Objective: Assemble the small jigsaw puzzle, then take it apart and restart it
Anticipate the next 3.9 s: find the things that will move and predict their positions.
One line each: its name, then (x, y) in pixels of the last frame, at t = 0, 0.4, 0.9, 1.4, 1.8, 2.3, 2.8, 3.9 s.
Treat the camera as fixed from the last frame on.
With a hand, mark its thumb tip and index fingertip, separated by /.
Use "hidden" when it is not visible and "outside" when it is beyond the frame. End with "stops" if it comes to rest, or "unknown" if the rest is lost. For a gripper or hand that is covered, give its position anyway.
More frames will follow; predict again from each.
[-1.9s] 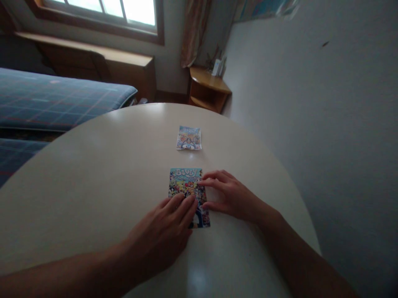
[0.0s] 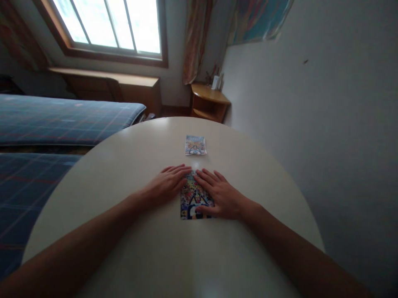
small colorful jigsaw puzzle: (195, 195) (198, 189) (227, 167) (244, 151) (241, 151) (241, 151) (241, 151) hidden
small puzzle reference picture card: (196, 146) (196, 146) (196, 146) (196, 146) (204, 145) (215, 145) (212, 147) (212, 147)
left hand: (187, 180)/(193, 171) (176, 168)/(180, 158) (178, 170)/(181, 160) (180, 171)/(182, 161) (181, 174)/(183, 164) (182, 176)/(183, 164) (196, 188)/(192, 167) unknown
right hand: (197, 210)/(194, 176) (168, 223)/(172, 190) (216, 175)/(213, 162) (220, 153)/(217, 143) (213, 153)/(208, 151) (224, 156)/(220, 146) (213, 183)/(215, 166) unknown

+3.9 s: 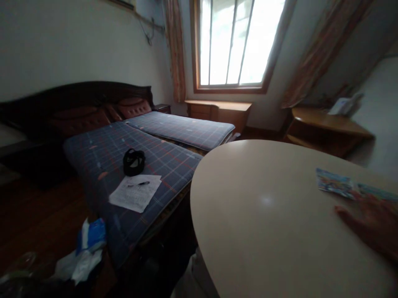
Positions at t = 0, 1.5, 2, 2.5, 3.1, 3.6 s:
small colorful jigsaw puzzle: hidden (386, 219) (329, 266) (330, 262) (325, 260) (323, 260)

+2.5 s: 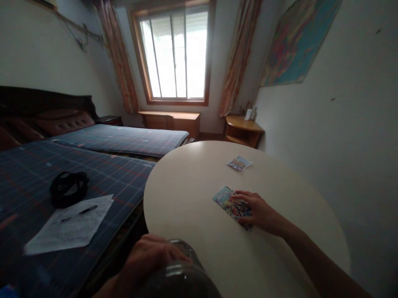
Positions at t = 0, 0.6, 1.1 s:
clear water bottle: hidden (221, 267) (221, 259)
right hand: (240, 220)/(232, 198) (244, 209)/(246, 203) (249, 197)/(248, 200)

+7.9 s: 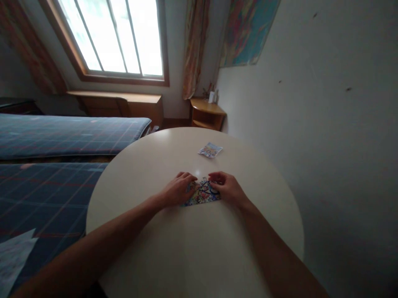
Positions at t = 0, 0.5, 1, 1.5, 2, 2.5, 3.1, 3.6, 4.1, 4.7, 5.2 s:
small colorful jigsaw puzzle: (202, 192) (204, 193) (201, 194) (202, 195) (201, 194) (201, 194) (201, 194) (198, 194) (198, 194) (202, 198) (206, 200)
left hand: (196, 188)/(199, 182) (210, 191)/(211, 187) (200, 175)/(199, 177) (209, 180)/(210, 182) (207, 175)/(204, 176) (207, 174)/(204, 176) (204, 173)/(201, 175) (190, 172)/(190, 171) (184, 183)/(182, 181) (194, 182)/(193, 182) (199, 183)/(196, 182)
right hand: (209, 184)/(208, 176) (211, 181)/(211, 176) (215, 183)/(211, 173) (210, 188)/(210, 166) (212, 185)/(214, 165) (211, 179)/(208, 178) (215, 177)/(213, 177) (221, 179)/(220, 177) (212, 196)/(211, 182) (205, 191)/(204, 178) (203, 190)/(201, 184)

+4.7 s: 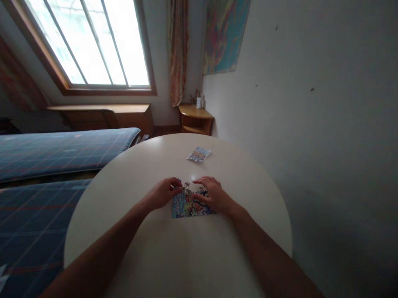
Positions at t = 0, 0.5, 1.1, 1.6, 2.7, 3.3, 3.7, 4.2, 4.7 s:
right hand: (193, 196)/(192, 184) (191, 196)/(190, 190) (193, 199)/(194, 195) (191, 189)/(189, 187) (191, 189)/(188, 188) (192, 191)/(191, 190) (196, 186)/(192, 183) (189, 198)/(188, 191) (190, 194)/(188, 191)

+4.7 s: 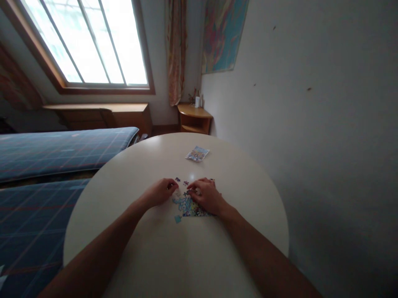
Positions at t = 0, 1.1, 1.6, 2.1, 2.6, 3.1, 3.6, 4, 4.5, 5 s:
left hand: (177, 186)/(177, 188) (182, 192)/(182, 195) (189, 190)/(190, 188) (188, 186)/(188, 191) (189, 187)/(188, 193) (180, 205)/(176, 198) (179, 209)/(179, 199) (180, 210)/(179, 198) (186, 198)/(181, 195) (189, 198)/(187, 200)
right hand: (189, 192)/(187, 190) (194, 187)/(193, 184) (194, 187)/(192, 184) (195, 184)/(193, 182) (194, 187)/(194, 184) (207, 199)/(210, 190) (205, 215)/(209, 194) (204, 215)/(206, 190) (192, 207)/(193, 187) (189, 193)/(190, 193)

